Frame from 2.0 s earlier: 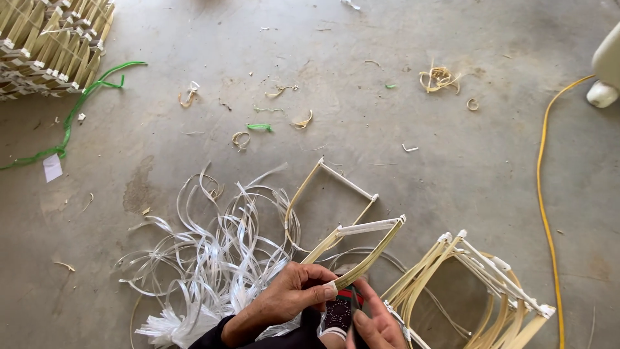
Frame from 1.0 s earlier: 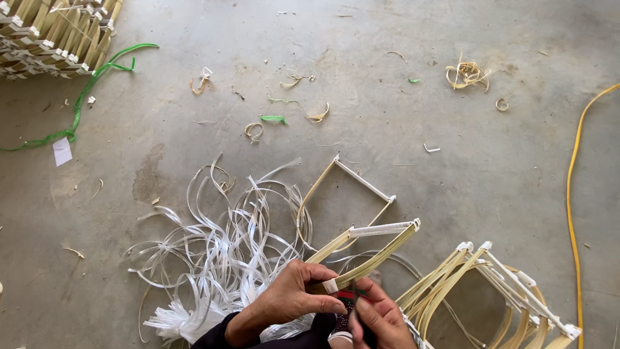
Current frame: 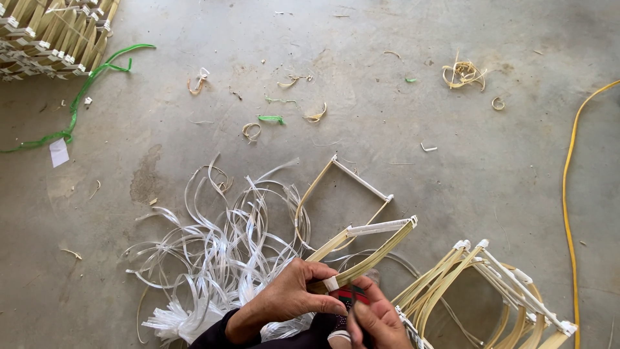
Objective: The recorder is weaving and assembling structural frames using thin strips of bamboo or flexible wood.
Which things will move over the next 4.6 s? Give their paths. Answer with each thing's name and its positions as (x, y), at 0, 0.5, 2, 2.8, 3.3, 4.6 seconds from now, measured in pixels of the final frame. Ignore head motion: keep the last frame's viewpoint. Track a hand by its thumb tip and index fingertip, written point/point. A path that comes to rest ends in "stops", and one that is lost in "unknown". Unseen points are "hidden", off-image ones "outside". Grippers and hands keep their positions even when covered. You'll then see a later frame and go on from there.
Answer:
U-shaped bamboo frame with white crossbar: (360, 252) (361, 254) (457, 312) (489, 347) (484, 337) outside
black pruning shears: (356, 306) (362, 311) hidden hidden outside outside
left hand: (341, 312)/(343, 297) (342, 314)/(344, 298) (383, 342)/(371, 347) (453, 320)/(454, 310) (474, 289)/(484, 264) (463, 285)/(485, 264)

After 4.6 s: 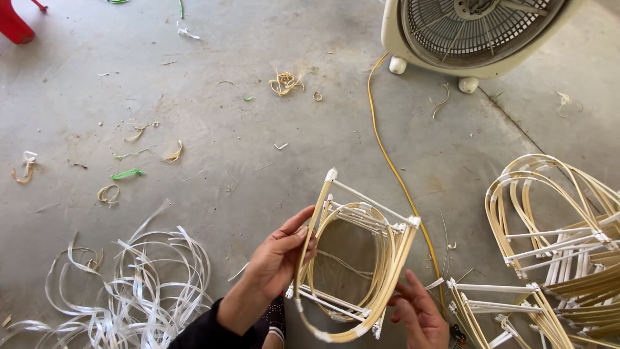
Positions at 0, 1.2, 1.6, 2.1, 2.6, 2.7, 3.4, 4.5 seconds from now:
U-shaped bamboo frame with white crossbar: hidden (462, 279) (349, 285) (340, 295) (350, 298) (349, 278) (344, 265) (348, 263)
left hand: (302, 229)/(314, 208) (316, 230)/(319, 211) (307, 242)/(323, 233) (321, 256)/(323, 228) (315, 241)/(324, 236) (313, 233)/(324, 230) (313, 241)/(319, 213) (315, 226)/(311, 207)
right hand: (408, 303)/(412, 275) outside (415, 281)/(411, 280) (392, 293)/(401, 289) (411, 297)/(419, 305) (412, 273)/(418, 283) (470, 255)/(485, 240) unknown

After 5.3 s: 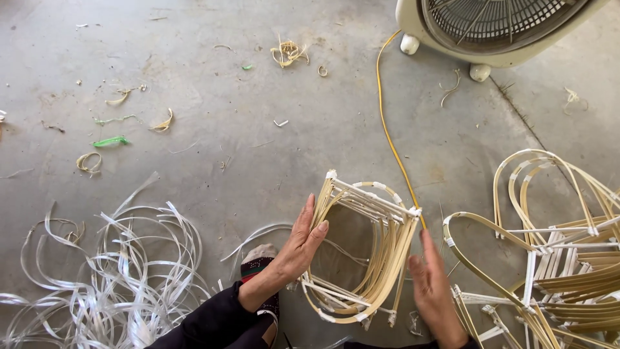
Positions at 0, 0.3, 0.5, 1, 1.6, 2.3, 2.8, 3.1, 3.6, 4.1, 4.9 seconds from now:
white plastic tying strip: hidden hidden hidden (332, 242) (321, 242) (307, 235) (309, 236) (304, 230) (308, 228) (310, 233) (323, 252)
left hand: (323, 225)/(312, 197) (329, 226)/(317, 199) (328, 219)/(317, 201) (314, 223)/(327, 225) (300, 234)/(301, 229) (287, 240)/(292, 239) (298, 228)/(304, 230) (301, 226)/(306, 228) (304, 229)/(305, 228) (311, 233)/(314, 242) (296, 238)/(303, 237)
right hand: (414, 255)/(429, 228) (426, 261)/(424, 235) (418, 265)/(412, 244) (404, 274)/(387, 269) (473, 262)/(466, 251) (338, 254)/(332, 247) (328, 252)/(329, 247) (332, 249)/(333, 243) (358, 240)/(359, 243) (356, 248)/(356, 250) (354, 256)/(351, 258)

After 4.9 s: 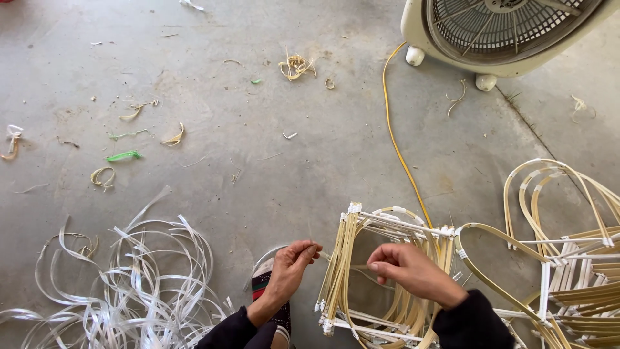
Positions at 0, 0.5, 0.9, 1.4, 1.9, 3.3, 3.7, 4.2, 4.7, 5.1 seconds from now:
white plastic tying strip: (341, 263) (343, 267) (349, 271) (351, 271) (341, 267) (361, 281) (373, 274) (364, 264) (357, 275) (352, 270)
left hand: (312, 249)/(320, 247) (313, 258)/(321, 257) (328, 260)/(336, 259) (335, 262)/(342, 257) (326, 257)/(334, 256) (366, 281)/(370, 284) (366, 278)/(366, 280) (349, 259)/(356, 261) (347, 296)/(358, 287) (332, 280)/(340, 279)
right hand: (374, 267)/(370, 269) (364, 276)/(358, 271) (358, 286)/(358, 273) (365, 282)/(359, 270) (351, 283)/(343, 268) (338, 321)/(344, 307) (375, 286)/(382, 273) (381, 264)/(380, 251) (358, 275)/(361, 276) (367, 261)/(362, 269)

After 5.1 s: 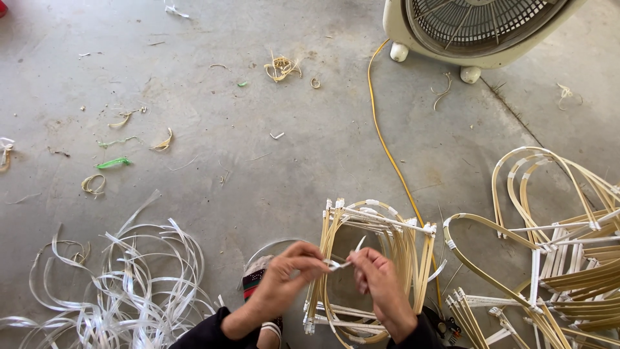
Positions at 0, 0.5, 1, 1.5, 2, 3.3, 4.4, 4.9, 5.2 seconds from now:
stack of bamboo frames: (371, 270) (371, 270) (371, 270) (371, 270) (371, 270) (371, 270) (371, 270) (371, 270) (336, 256)
white plastic tying strip: (340, 265) (332, 257) (346, 256) (350, 253) (334, 255) (333, 243) hidden hidden hidden
white plastic tying strip: (438, 270) (438, 270) (438, 270) (438, 270) (438, 270) (438, 270) (424, 277) (418, 266) (416, 266)
left hand: (319, 275)/(327, 273) (303, 234)/(303, 250) (325, 242)/(330, 254) (345, 258)/(348, 243) (325, 255)/(328, 254) (322, 260)/(316, 258) (365, 270)/(363, 265) (341, 255)/(344, 249) (306, 251)/(305, 250)
right hand: (355, 256)/(351, 264) (363, 238)/(362, 250) (364, 247)/(355, 246) (338, 261)/(336, 252) (336, 266)/(333, 257) (344, 247)/(343, 244) (434, 256)/(438, 260) (475, 265)/(474, 269) (486, 276)/(486, 278)

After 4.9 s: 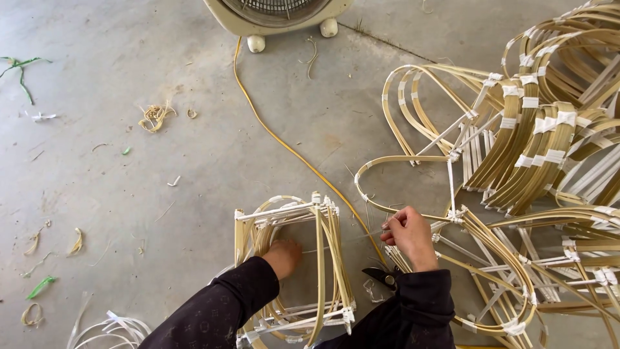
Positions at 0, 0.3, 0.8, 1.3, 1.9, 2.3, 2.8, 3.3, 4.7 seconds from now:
stack of bamboo frames: (294, 271) (261, 273) (256, 272) (251, 270) (256, 275) stops
white plastic tying strip: (349, 240) (353, 240) (361, 238) (365, 232) (329, 224) (323, 238) (308, 241) (308, 246) (325, 242)
left hand: (290, 261)/(292, 254) (265, 271)/(264, 270) (262, 271)/(261, 269) (269, 264)/(267, 263) (294, 259)/(291, 255) (265, 260)/(260, 267) (294, 269)/(290, 268) (318, 268)/(324, 264) (310, 283)/(318, 272)
right hand: (391, 216)/(393, 220) (406, 221)/(408, 222) (433, 220)/(433, 220) (459, 203)/(464, 208) (367, 206)/(364, 201) (353, 211)/(351, 210) (327, 232)/(325, 229) (305, 257)/(299, 247) (327, 248)/(327, 257)

